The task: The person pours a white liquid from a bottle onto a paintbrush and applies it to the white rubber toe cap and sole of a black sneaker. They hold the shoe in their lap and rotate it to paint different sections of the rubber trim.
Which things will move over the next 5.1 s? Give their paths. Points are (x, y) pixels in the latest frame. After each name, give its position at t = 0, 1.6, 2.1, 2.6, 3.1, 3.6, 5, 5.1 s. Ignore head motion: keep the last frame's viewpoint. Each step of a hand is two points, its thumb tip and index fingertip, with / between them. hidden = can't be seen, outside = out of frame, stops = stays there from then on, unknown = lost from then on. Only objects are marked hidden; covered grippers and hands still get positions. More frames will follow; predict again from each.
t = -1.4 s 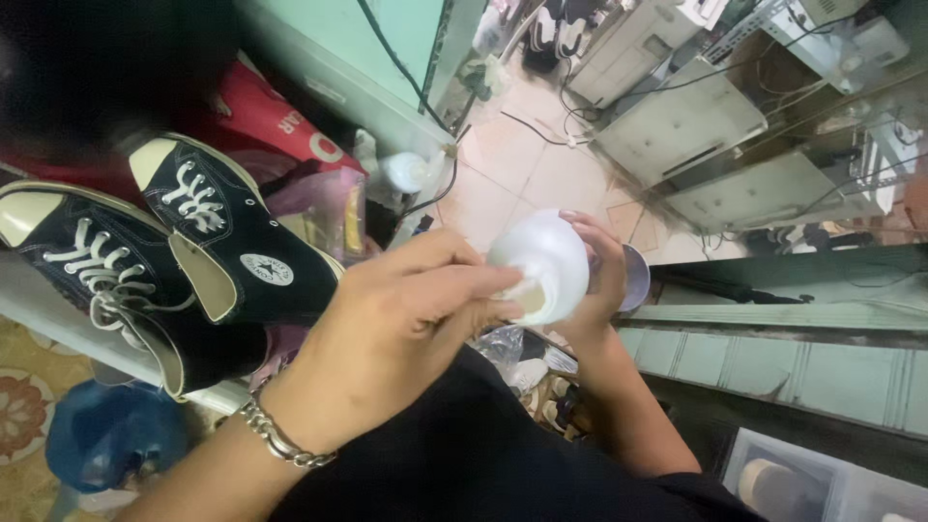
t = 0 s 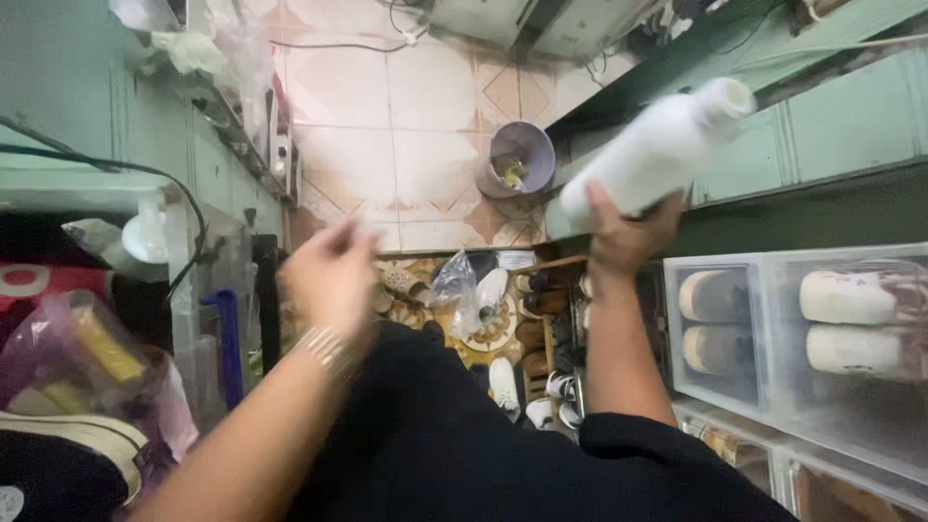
white plastic bottle: (652, 157) outside outside outside outside outside outside outside
blue-handled paintbrush: hidden (450, 310) outside outside outside outside hidden hidden
left hand: (382, 235)/(360, 217) outside outside outside unknown
right hand: (578, 177)/(653, 161) (648, 386)/(626, 388) outside outside outside outside outside outside

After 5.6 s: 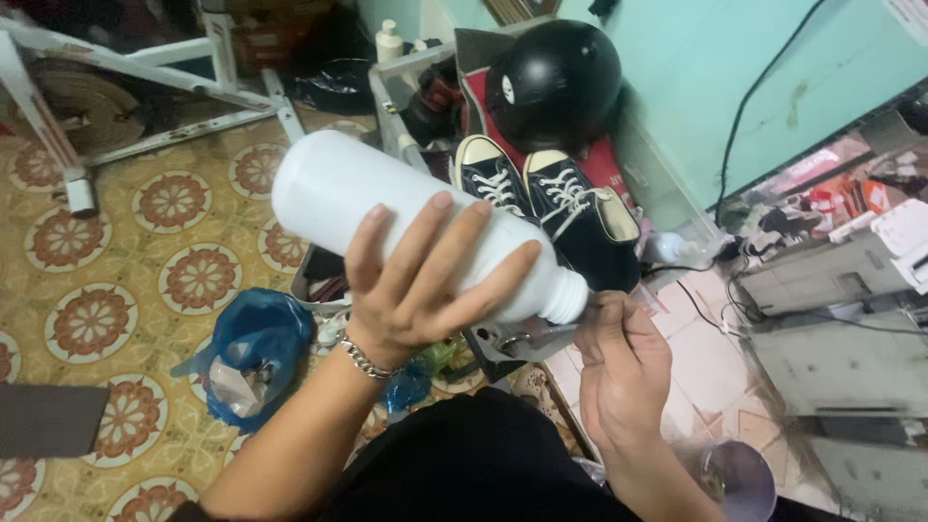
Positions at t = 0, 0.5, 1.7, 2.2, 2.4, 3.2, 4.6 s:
white plastic bottle: (423, 229) (397, 216) (523, 172) (758, 107) (724, 139) (710, 141) (710, 141)
blue-handled paintbrush: (594, 304) (602, 285) (780, 303) outside outside (899, 251) (849, 291)
black high-top sneaker with white toe cap: (580, 218) (580, 218) (580, 218) (580, 218) (580, 218) (592, 235) (639, 321)
left hand: (519, 245)/(526, 245) (466, 214)/(448, 192) (544, 206)/(482, 127) (750, 144)/(725, 62) (717, 169)/(686, 106) (586, 184)/(544, 167) (641, 258)/(609, 220)
right hand: (610, 307)/(596, 306) (719, 312)/(715, 310) (881, 359)/(878, 356) outside outside outside (899, 310)/(898, 302)

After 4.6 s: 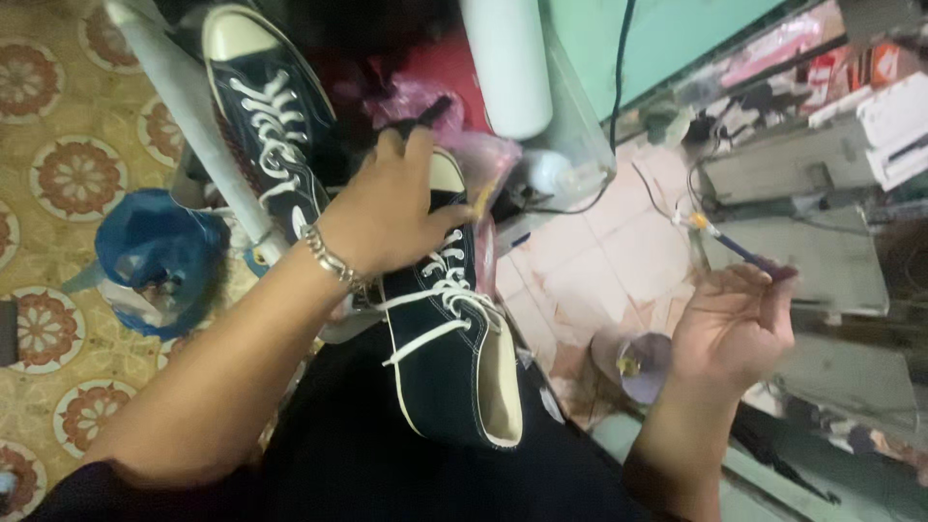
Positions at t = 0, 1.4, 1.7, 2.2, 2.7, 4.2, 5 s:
blue-handled paintbrush: (742, 251) (696, 210) (694, 192) (750, 190) (622, 134) (609, 187) (590, 198)
black high-top sneaker with white toe cap: (447, 307) (443, 298) (444, 292) (444, 289) (442, 291) (459, 299) (454, 292)
left hand: (464, 217)/(433, 154) (448, 191)/(457, 141) (452, 186)/(463, 140) (458, 193)/(454, 142) (460, 188)/(457, 136) (413, 186)/(446, 143) (432, 184)/(456, 133)
right hand: (791, 280)/(790, 273) (761, 234)/(756, 226) (768, 240)/(765, 233) (822, 237)/(817, 227) (650, 140)/(666, 151) (627, 182)/(640, 178) (611, 191)/(631, 182)

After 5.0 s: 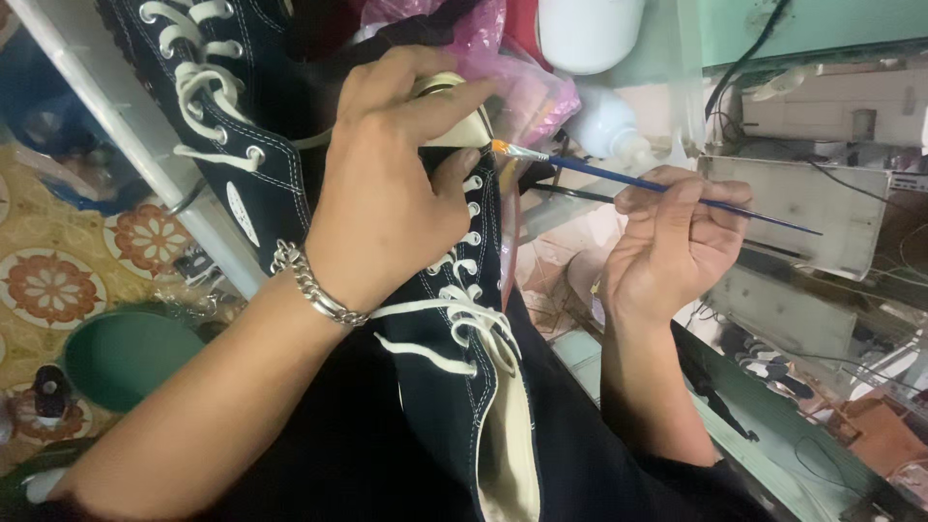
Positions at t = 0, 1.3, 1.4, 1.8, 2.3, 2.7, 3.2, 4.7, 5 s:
blue-handled paintbrush: (655, 187) (667, 186) (664, 191) (746, 249) (568, 205) (637, 223) (739, 291) (743, 155) (736, 136)
black high-top sneaker with white toe cap: (461, 312) (457, 303) (457, 302) (450, 305) (442, 307) (449, 306) (464, 320) (458, 293) (464, 297)
left hand: (447, 158)/(500, 87) (446, 156)/(495, 75) (444, 159)/(495, 74) (440, 135)/(488, 74) (422, 122)/(479, 73) (430, 143)/(480, 83) (464, 144)/(469, 98) (404, 118)/(392, 134) (412, 113)/(401, 137)
right hand: (688, 185)/(720, 180) (693, 186)/(718, 195) (692, 185)/(724, 195) (750, 289)/(802, 264) (563, 183)/(479, 147) (623, 170)/(629, 111) (739, 233)/(751, 203) (750, 142)/(764, 154) (745, 124)/(757, 142)

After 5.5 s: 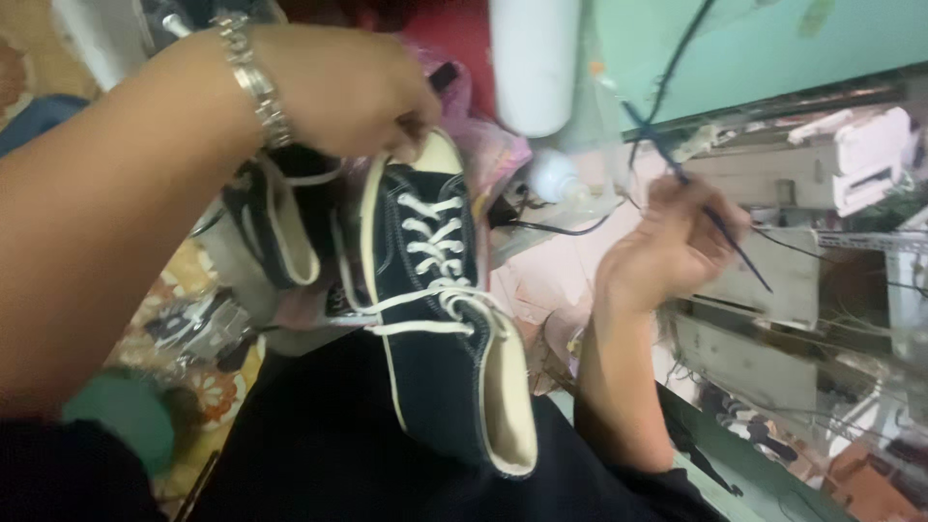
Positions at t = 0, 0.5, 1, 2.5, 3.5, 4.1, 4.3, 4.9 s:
blue-handled paintbrush: (684, 181) (573, 236) (549, 250) (552, 247) (575, 247) (584, 234) (576, 233) (578, 242)
left hand: (409, 150)/(405, 157) (414, 149)/(407, 147) (421, 150)/(409, 149) (424, 155)/(416, 150) stops
right hand: (702, 184)/(719, 201) (574, 218)/(595, 238) (530, 233)/(554, 248) (526, 221)/(548, 243) (538, 235)/(555, 245) (528, 203)/(535, 225) (529, 201)/(536, 219) (528, 208)/(544, 224)

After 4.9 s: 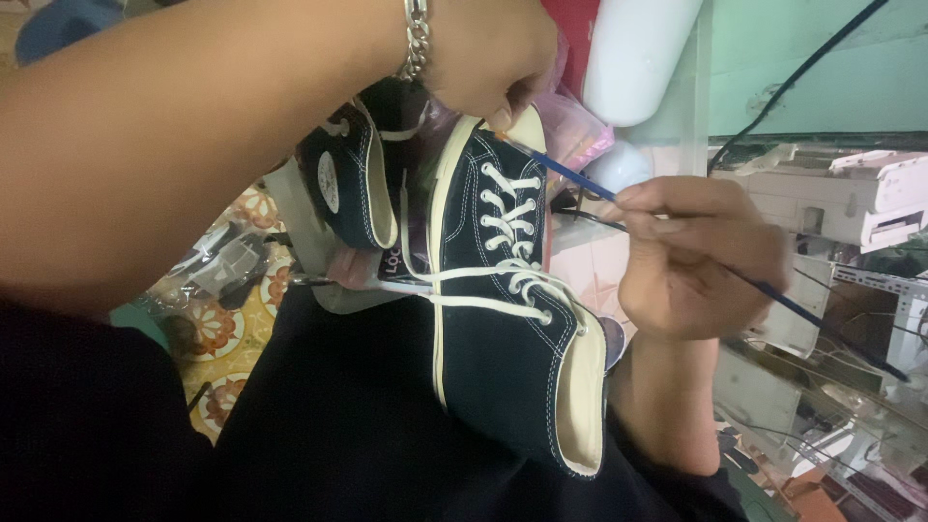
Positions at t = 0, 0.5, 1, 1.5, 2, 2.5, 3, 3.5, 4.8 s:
blue-handled paintbrush: (690, 246) (674, 246) (664, 243) (655, 257) (637, 254) (629, 262) (894, 420) (543, 371) (594, 261)
black high-top sneaker with white toe cap: (510, 287) (508, 287) (506, 284) (508, 282) (506, 280) (508, 280) (486, 262) (486, 262) (452, 266)
left hand: (500, 119)/(489, 115) (498, 121)/(489, 112) (498, 122)/(491, 114) (497, 117)/(495, 108) (504, 117)/(490, 111) (507, 112)/(496, 111) outside/(466, 21) outside (399, 318)/(443, 305)
right hand: (634, 200)/(659, 222) (637, 215)/(653, 229) (632, 208)/(649, 220) (628, 217)/(642, 236) (613, 218)/(626, 240) (606, 245)/(632, 248) (908, 423)/(926, 433) (476, 435)/(609, 246) (554, 256)/(575, 229)

